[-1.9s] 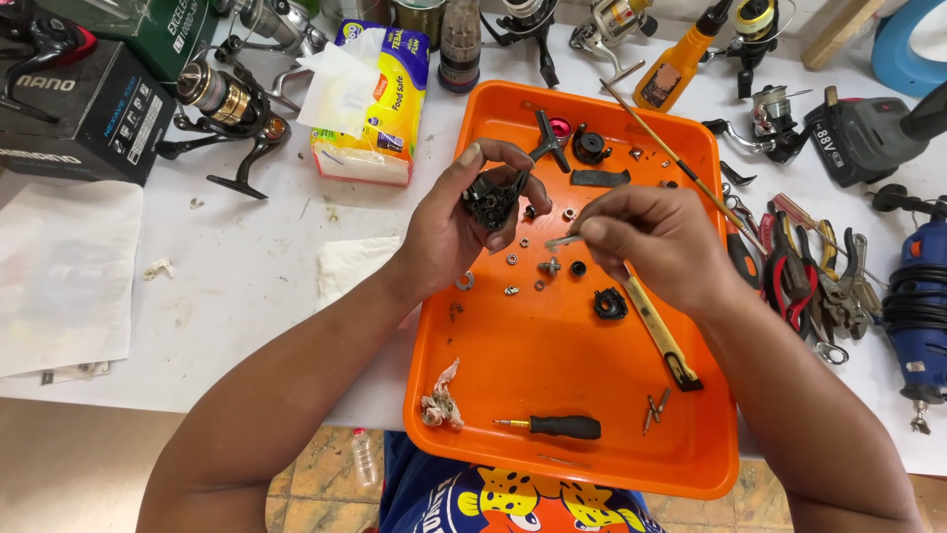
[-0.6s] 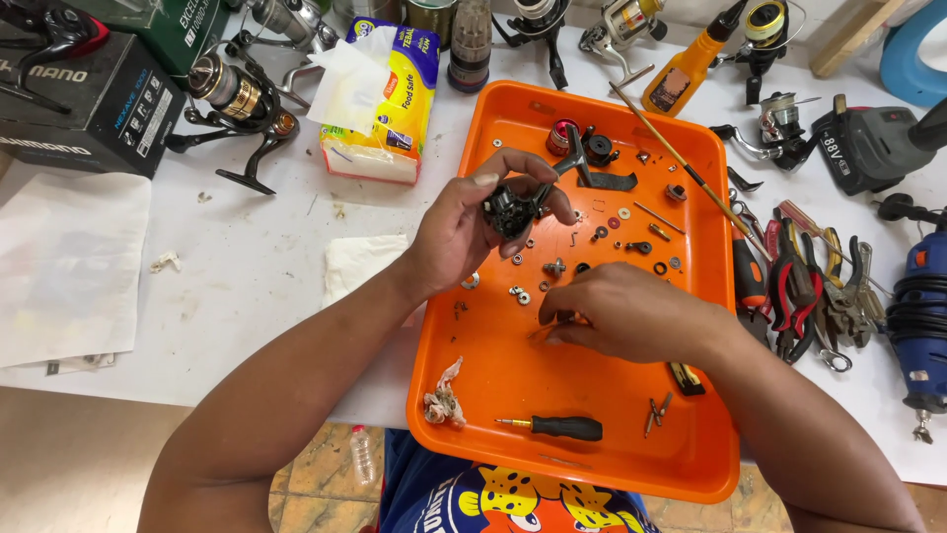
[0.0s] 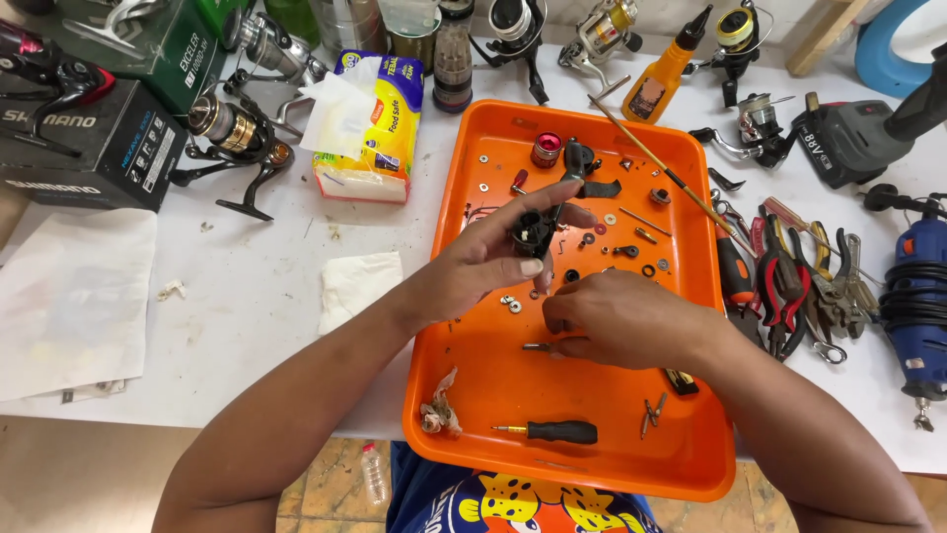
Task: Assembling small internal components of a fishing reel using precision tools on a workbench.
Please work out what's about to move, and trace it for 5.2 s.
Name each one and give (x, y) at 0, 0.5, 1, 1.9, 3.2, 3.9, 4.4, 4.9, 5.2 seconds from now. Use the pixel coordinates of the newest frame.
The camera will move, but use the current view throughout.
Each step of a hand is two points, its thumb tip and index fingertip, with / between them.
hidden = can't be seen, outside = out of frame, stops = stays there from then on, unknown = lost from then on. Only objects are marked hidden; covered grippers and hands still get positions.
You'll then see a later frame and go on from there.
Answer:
black fishing reel body: (536, 228) (545, 232) (555, 264) (603, 216) (560, 224) (559, 228) (562, 239) stops
left hand: (536, 271)/(575, 184) (554, 270)/(581, 215) (553, 302)/(597, 254) (435, 240)/(463, 100) (539, 215)/(567, 199) (531, 213)/(571, 199) (536, 231)/(571, 212) (536, 233)/(574, 219) (530, 224)/(568, 211)
right hand: (562, 349)/(562, 331) (645, 182)/(641, 175) (590, 206)/(559, 197) (657, 146)/(626, 136) (624, 170)/(601, 221) (641, 194)/(598, 192) (635, 190)/(601, 212) (641, 193)/(607, 219) (639, 197)/(605, 213)

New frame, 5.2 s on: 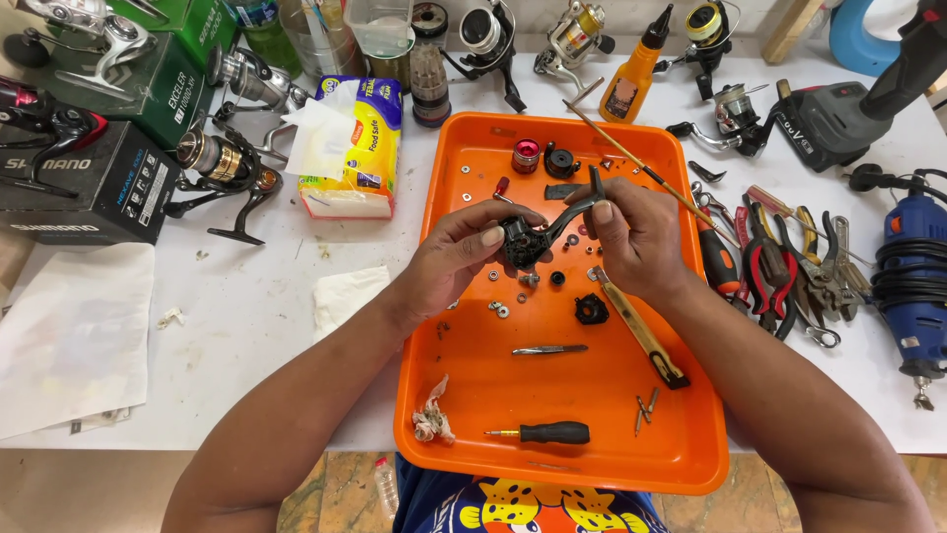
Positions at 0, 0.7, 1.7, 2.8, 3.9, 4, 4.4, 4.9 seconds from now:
black fishing reel body: (530, 240) (518, 222) (513, 220) (527, 237) (539, 258) (539, 258) (542, 265) (541, 269)
long wooden paintbrush: (645, 167) (639, 165) (775, 143) (715, 205) (732, 260) (735, 253) (739, 240) (737, 242)
left hand: (501, 229)/(538, 214) (482, 207)/(522, 194) (483, 203)/(517, 201) (502, 223)/(528, 209) (511, 251)/(538, 234) (514, 251)/(538, 235) (514, 259)/(545, 243) (513, 261)/(539, 245)
right hand: (604, 195)/(577, 213) (640, 168)/(648, 144) (806, 130)/(761, 143) (591, 223)/(591, 218) (598, 274)/(659, 256) (606, 267)/(675, 261) (614, 249)/(670, 257) (614, 257)/(629, 252)

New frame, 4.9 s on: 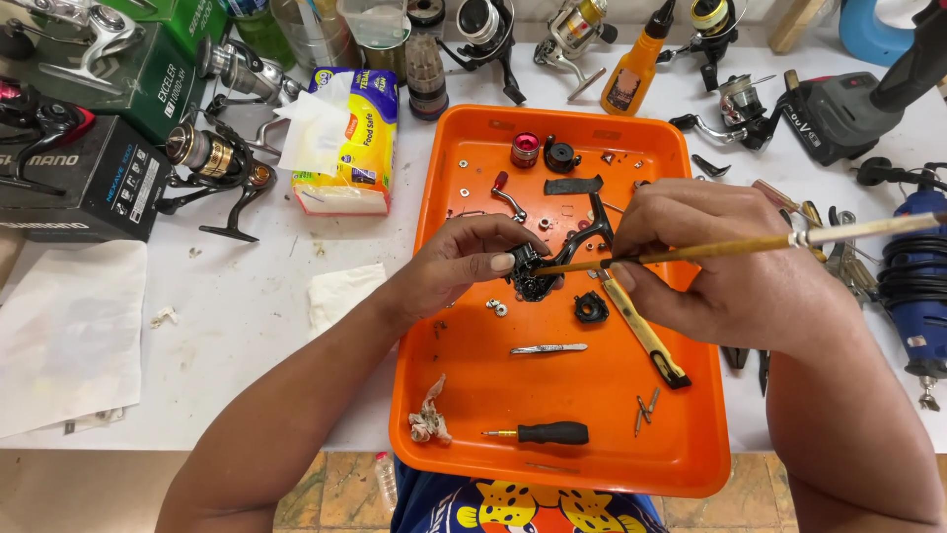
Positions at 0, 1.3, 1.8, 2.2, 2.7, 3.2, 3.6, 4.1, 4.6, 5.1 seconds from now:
black fishing reel body: (537, 269) (533, 272) (533, 273) (533, 274) (534, 274) (534, 276) (535, 276) (536, 274) (520, 229) (504, 205)
long wooden paintbrush: (740, 246) (748, 249) (749, 261) (748, 269) (751, 264) (748, 262) (749, 265) (752, 243) (846, 224) (649, 129)
left hand: (509, 262)/(536, 244) (505, 261)/(536, 250) (505, 263)/(531, 251) (507, 264)/(532, 252) (506, 264)/(534, 250) (507, 266)/(534, 252) (508, 265)/(536, 254) (512, 264)/(539, 253) (494, 218)/(516, 209) (479, 196)/(501, 190)
right hand: (612, 259)/(627, 254) (641, 265)/(715, 273) (643, 267)/(661, 268) (648, 270)/(664, 268) (635, 284)/(693, 281) (651, 262)/(657, 266) (632, 267)/(650, 269) (639, 263)/(666, 268) (921, 103)/(849, 84) (632, 130)/(652, 132)

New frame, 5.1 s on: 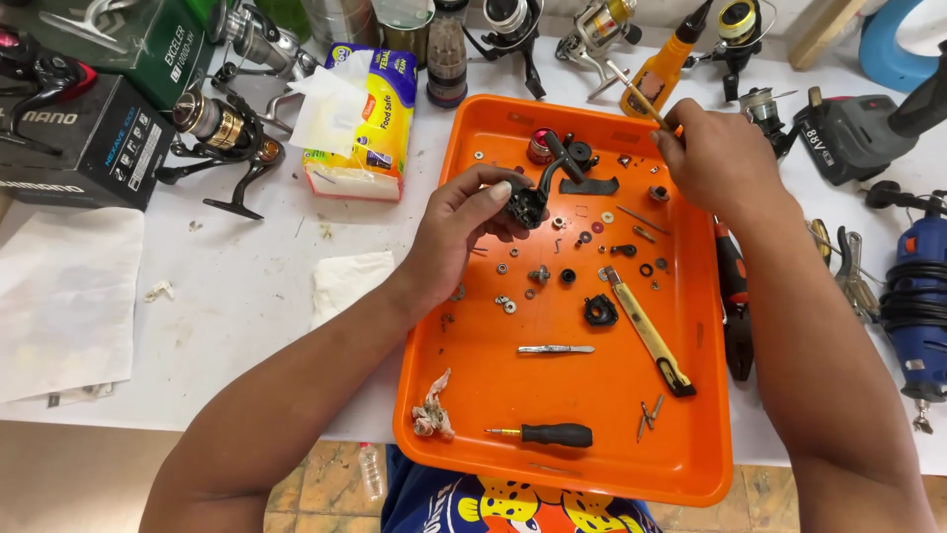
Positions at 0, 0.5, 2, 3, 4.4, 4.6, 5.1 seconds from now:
black fishing reel body: (530, 203) (520, 195) (560, 209) (567, 216) (546, 223) (530, 192) (539, 204)
long wooden paintbrush: (673, 136) (668, 161) (665, 131) stops
left hand: (506, 191)/(527, 187) (493, 184)/(511, 176) (546, 223)/(552, 190) (566, 235)/(570, 188) (550, 240)/(552, 195) (536, 217)/(535, 171) (544, 222)/(547, 180)
right hand: (657, 136)/(676, 140) (656, 153)/(665, 128) (621, 205)/(629, 173) (632, 197)/(634, 166) (624, 218)/(641, 181) (613, 226)/(621, 228) (560, 334)/(560, 320)

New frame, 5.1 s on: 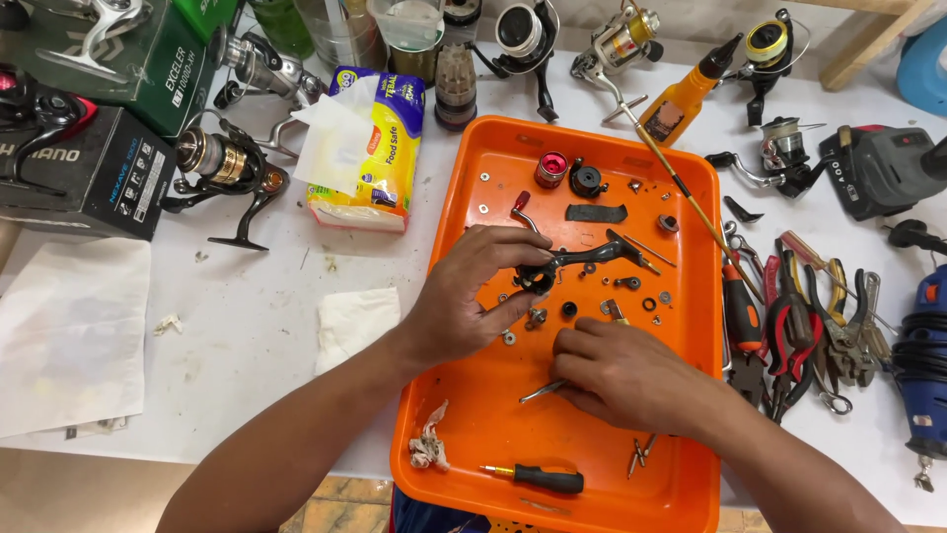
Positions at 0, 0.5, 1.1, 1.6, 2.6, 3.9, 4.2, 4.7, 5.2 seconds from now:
black fishing reel body: (542, 274) (547, 286) (554, 301) (552, 299) (554, 301) (521, 247) (515, 241) (509, 246) (559, 380)
metal tweezers: (547, 389) (591, 301) (592, 312) (593, 315) (594, 317) (589, 314) (580, 321) (637, 273) (654, 254)
left hand: (546, 290)/(550, 251) (552, 308)/(553, 266) (559, 322)/(559, 285) (557, 322)/(557, 284) (558, 319)/(558, 284) (531, 277)/(517, 233) (526, 270)/(509, 227) (514, 270)/(508, 234) (544, 397)/(570, 376)
right hand: (560, 385)/(560, 372) (586, 308)/(586, 293) (579, 313)/(579, 302) (584, 315)/(583, 303) (585, 320)/(583, 306) (596, 331)/(594, 320) (588, 335)/(585, 323) (644, 295)/(643, 283) (661, 276)/(663, 267)

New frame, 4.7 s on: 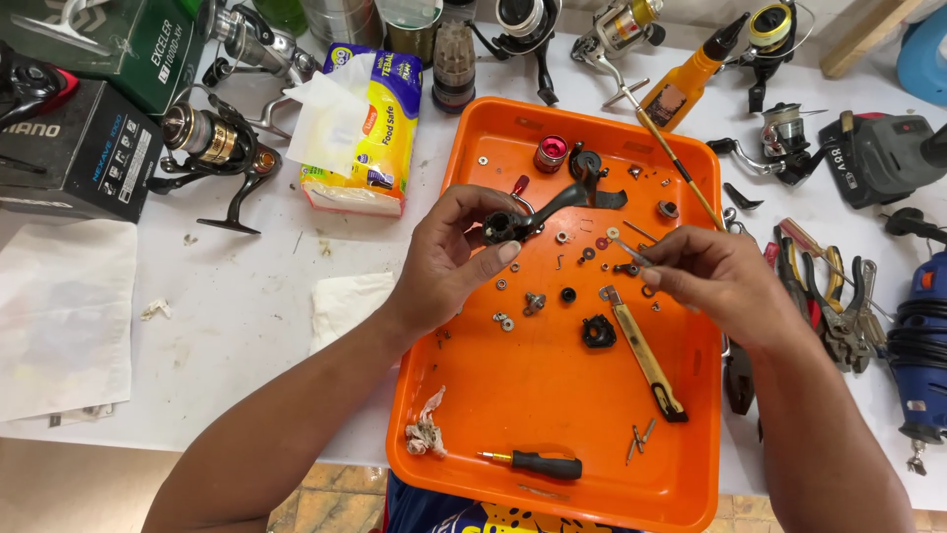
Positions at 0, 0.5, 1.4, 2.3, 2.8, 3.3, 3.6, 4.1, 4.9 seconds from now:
black fishing reel body: (509, 227) (559, 364) (553, 393) stops
metal tweezers: (638, 256) (654, 237) (654, 239) (718, 221) (747, 219) (749, 220) (722, 240) (626, 288) (620, 277)
left hand: (516, 250)/(509, 212) (544, 380)/(570, 359) (539, 408)/(566, 392) (636, 264)/(646, 255) (664, 245)/(669, 249) (667, 244)/(665, 251) (642, 246)/(649, 234) (587, 233)/(592, 218) (577, 239)/(582, 228)
right hand: (644, 278)/(643, 267) (661, 260)/(663, 251) (663, 259)/(661, 254) (726, 241)/(721, 231) (751, 238)/(748, 223) (753, 240)/(749, 227) (730, 262)/(726, 250) (636, 306)/(630, 290) (631, 301)/(624, 285)

